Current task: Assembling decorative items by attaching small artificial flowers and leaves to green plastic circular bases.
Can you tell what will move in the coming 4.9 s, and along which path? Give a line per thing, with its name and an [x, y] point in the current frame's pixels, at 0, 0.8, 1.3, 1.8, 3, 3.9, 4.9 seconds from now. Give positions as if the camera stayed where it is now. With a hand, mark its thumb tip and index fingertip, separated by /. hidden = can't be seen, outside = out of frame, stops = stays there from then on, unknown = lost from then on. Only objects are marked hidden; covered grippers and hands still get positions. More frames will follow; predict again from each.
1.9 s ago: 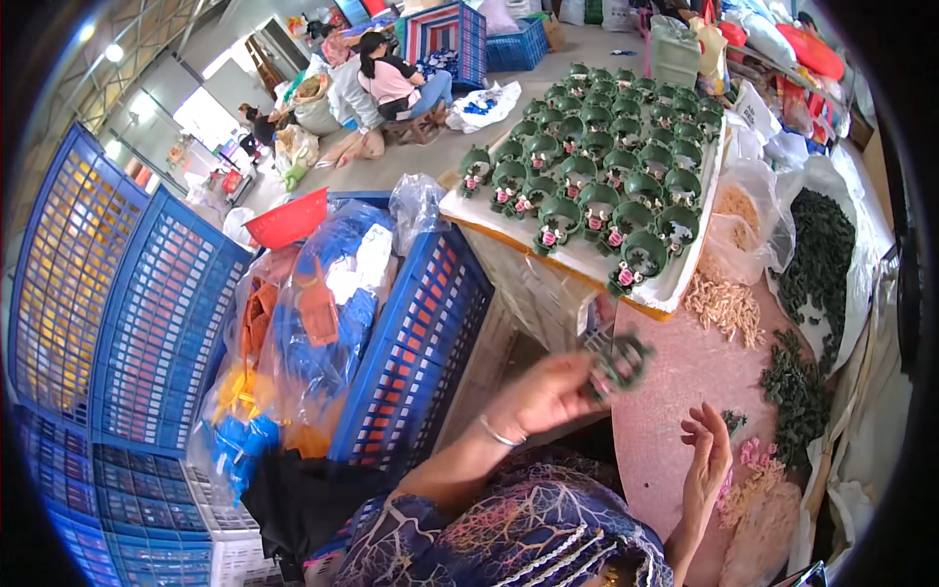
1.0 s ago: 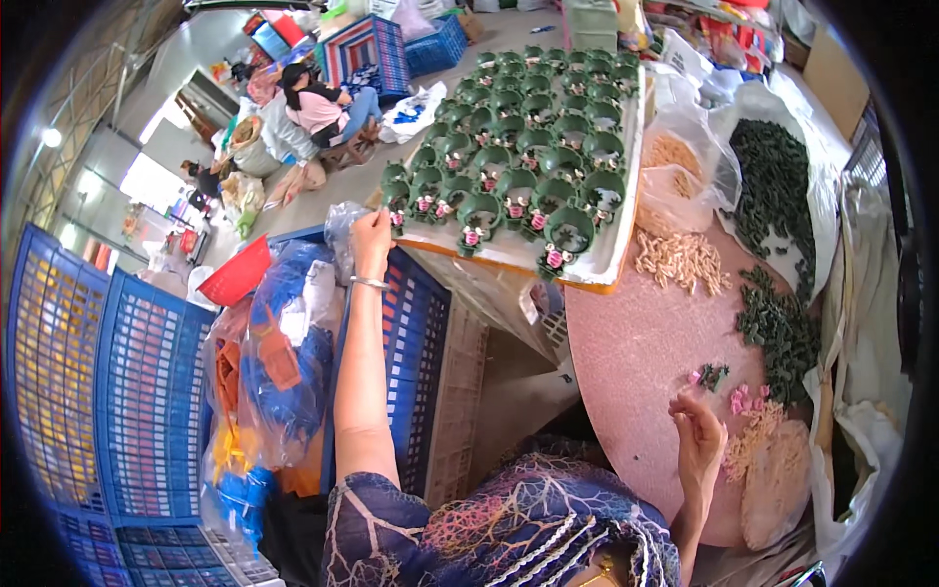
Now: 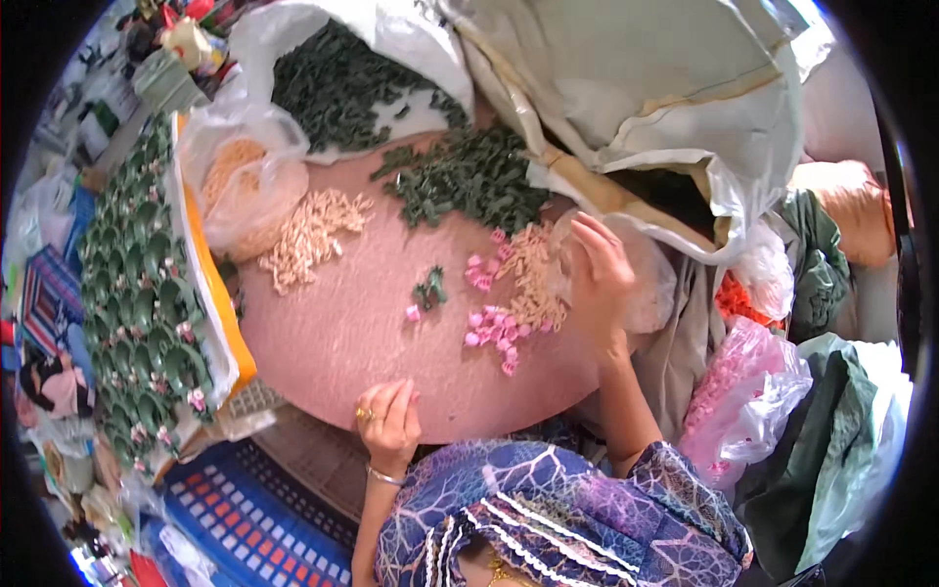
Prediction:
large grey-white sack: [638, 103] [635, 85] [640, 51] [610, 54] [650, 73] [619, 88] [619, 88]
left hand: [413, 392]/[409, 383] [411, 388]/[406, 377] [409, 388]/[404, 377] [402, 395]/[398, 385] [424, 386]/[416, 372] [362, 281]/[379, 248] [353, 353]/[316, 345]
right hand: [580, 244]/[575, 225] [602, 160]/[625, 135] [700, 41]/[709, 38] [577, 95]/[598, 79] [559, 118]/[569, 106] [453, 294]/[416, 280] [431, 317]/[412, 262]

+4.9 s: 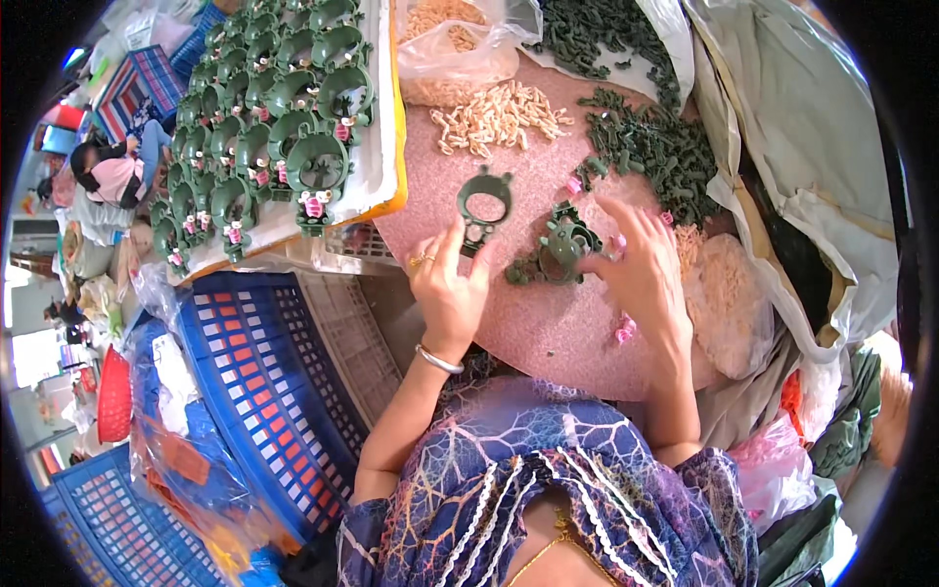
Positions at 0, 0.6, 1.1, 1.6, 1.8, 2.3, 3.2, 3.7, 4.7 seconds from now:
large grey-white sack: [800, 161] [800, 161] [800, 161] [800, 161] [800, 161] [819, 157] [820, 185] [827, 170] [826, 188]
green plastic ring base: [484, 203] [486, 200] [486, 200] [485, 187] [491, 181] [474, 169] stops
green plastic ring base: hidden [533, 258] [509, 255] [519, 233] [543, 221] [508, 231] [503, 211] stops
green plastic ring base: hidden [590, 244] [558, 274] [560, 281] [560, 281] [560, 281] [560, 281] [542, 233] [547, 225]
green plastic ring base: hidden [620, 213] [595, 240] [587, 227] [576, 210] [543, 159] stops
left hand: [489, 244]/[458, 217] [529, 280]/[519, 268] [500, 262]/[481, 253] [537, 258]/[510, 214] [522, 255]/[512, 206] [508, 270]/[487, 222] [557, 317]/[544, 254] [565, 301]/[571, 252] [515, 349]/[511, 346]
right hand: [589, 252]/[604, 193] [651, 255]/[636, 266] [577, 310]/[564, 327] [605, 250]/[605, 199] [566, 208]/[543, 188] [795, 213]/[807, 197] [757, 206]/[771, 199] [794, 177]/[782, 160] [610, 270]/[604, 240]

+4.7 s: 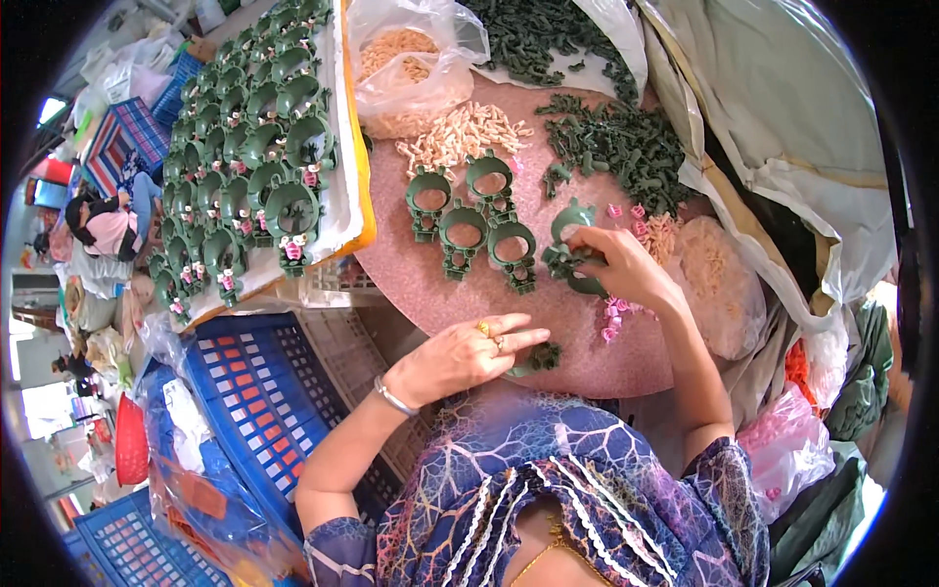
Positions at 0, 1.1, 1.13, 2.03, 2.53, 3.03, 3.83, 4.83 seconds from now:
large grey-white sack: [778, 147] [778, 147] [778, 147] [778, 147] [778, 128] [773, 126] [776, 123] [757, 155]
green plastic ring base: [528, 358] [534, 322] [535, 322] [527, 309] [519, 302] stops
green plastic ring base: [574, 225] [571, 204] [571, 204] [551, 197] [541, 196] stops
left hand: [499, 361]/[495, 359] [516, 358]/[526, 335] [511, 354]/[523, 336] [504, 332]/[514, 305] [521, 358]/[507, 313] [532, 358]/[517, 308] [511, 344]/[490, 295] [380, 302]/[380, 283]
right hand: [583, 272]/[572, 244] [597, 214]/[579, 199] [600, 210]/[582, 195] [580, 218]/[565, 204] [731, 188]/[749, 168] [698, 134]/[704, 131] [736, 108]/[725, 99] [607, 359]/[578, 323]

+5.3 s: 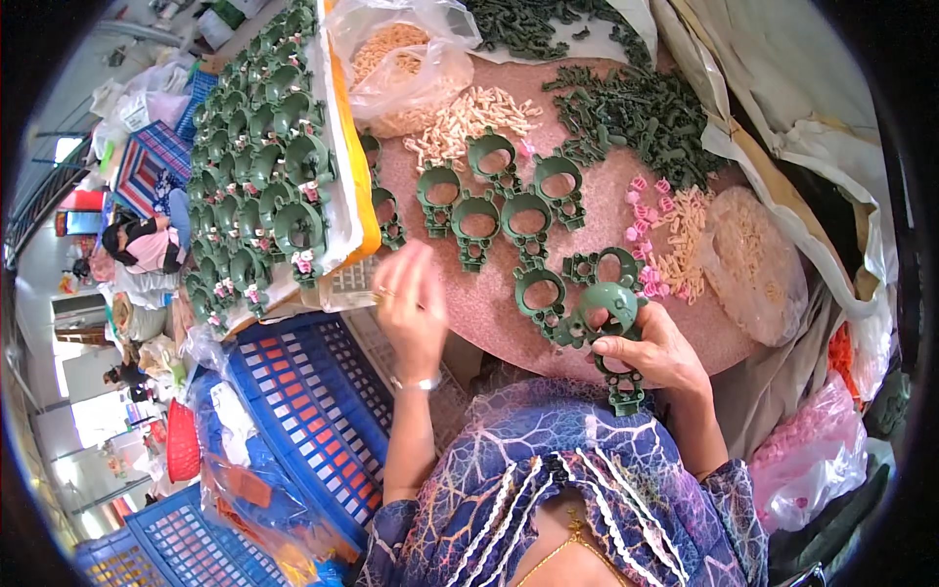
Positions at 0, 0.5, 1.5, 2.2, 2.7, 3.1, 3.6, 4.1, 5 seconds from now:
large grey-white sack: [785, 117] [785, 117] [785, 117] [785, 117] [799, 83] [798, 77] [810, 72] [786, 72] [786, 72]
green plastic ring base: [612, 269] [612, 269] [612, 269] [593, 236] stops
green plastic ring base: [606, 310] [525, 323] [443, 263] [435, 266] stops
green plastic ring base: [622, 374] [576, 383] [604, 340] stops
left hand: [426, 276]/[427, 247] [521, 327]/[510, 290] [479, 288]/[453, 254] [551, 313]/[528, 269] [526, 311]/[496, 270] [529, 306]/[501, 270] [535, 306]/[508, 272] stops
right hand: [591, 348]/[586, 327] [540, 378]/[539, 336] [598, 332]/[588, 304] [616, 252]/[589, 235] [808, 171]/[811, 159] [794, 273]/[810, 260] [816, 158]/[825, 146] [720, 235]/[724, 214] [680, 195]/[677, 183]

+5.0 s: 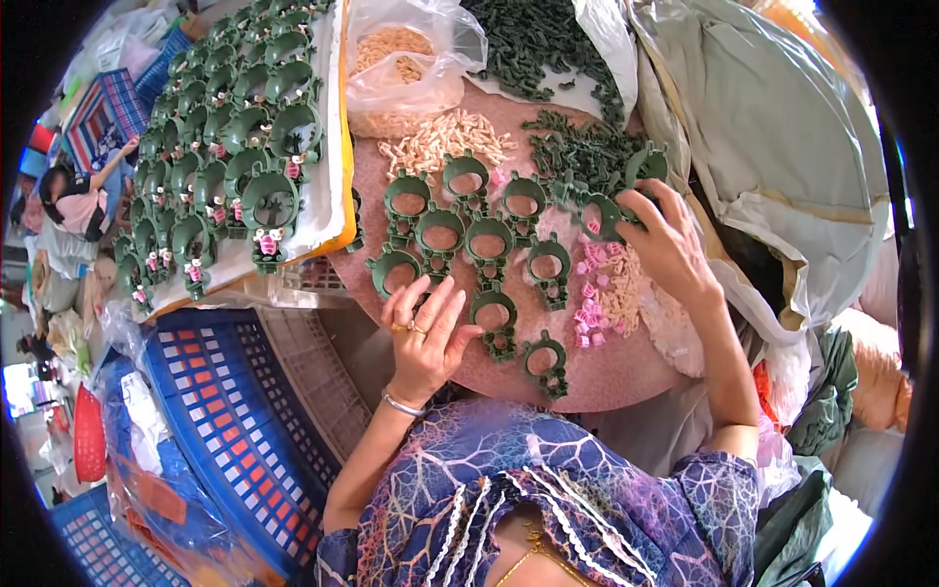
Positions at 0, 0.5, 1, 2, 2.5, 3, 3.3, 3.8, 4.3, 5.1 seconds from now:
green plastic ring base: [596, 216] [489, 321] [460, 332] [455, 314] stops
green plastic ring base: hidden hidden hidden [564, 223] [564, 211] [570, 205] stops
green plastic ring base: [646, 169] [573, 245] [620, 253] [658, 305] [657, 328] [646, 301] [608, 361] [572, 353] stops
small pink artificial flower: hidden hidden hidden hidden hidden hidden hidden hidden [598, 340] [589, 374]
left hand: [483, 330]/[463, 292] [464, 345]/[462, 324] [482, 385]/[472, 352] [548, 199]/[570, 197] [574, 201]/[589, 203] [555, 379]/[579, 340] [538, 377]/[561, 347] [537, 401]/[553, 373] [542, 396]/[542, 382] [544, 387]/[546, 371]
right hand: [631, 241]/[630, 230] [573, 314]/[545, 303] [604, 273]/[601, 228] [686, 257]/[629, 253] [691, 301]/[660, 265] [624, 331]/[633, 319] [593, 413]/[593, 400] [603, 396]/[600, 374] [604, 341]/[609, 335] [599, 368]/[611, 376]

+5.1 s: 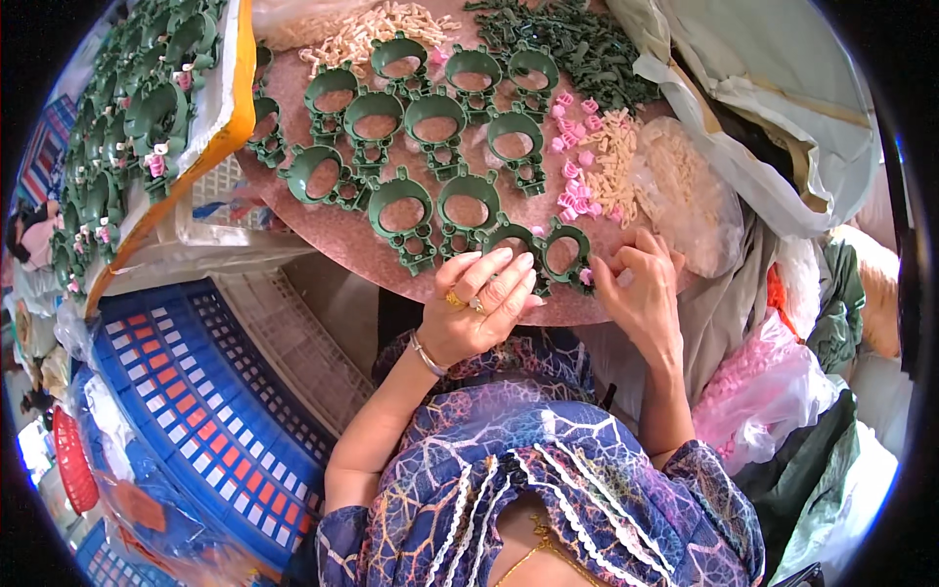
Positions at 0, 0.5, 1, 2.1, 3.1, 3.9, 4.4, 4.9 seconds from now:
green plastic ring base: [511, 247] [522, 241] [534, 240] [526, 249] [540, 249] [546, 251] [558, 260] [572, 249]
green plastic ring base: [565, 254] [562, 255] [604, 246] [632, 234] stops
small pink artificial flower: [585, 276] [587, 274] [627, 268] hidden hidden [645, 261] stops
small pink artificial flower: [537, 232] [537, 232] [537, 232] hidden [560, 275] [559, 283] [568, 285] [582, 275]
left hand: [532, 297]/[531, 275] [528, 295]/[527, 277] [525, 296]/[523, 279] [526, 307]/[505, 283] [534, 301]/[528, 280] [535, 296]/[528, 273] [537, 306]/[541, 295] [539, 310]/[548, 290]
right hand: [596, 268]/[612, 278] [572, 304]/[595, 270] [608, 291]/[627, 279] [568, 254]/[554, 223] [561, 291]/[565, 284] [558, 295]/[572, 283] [562, 297]/[578, 286] [589, 270]/[597, 255]

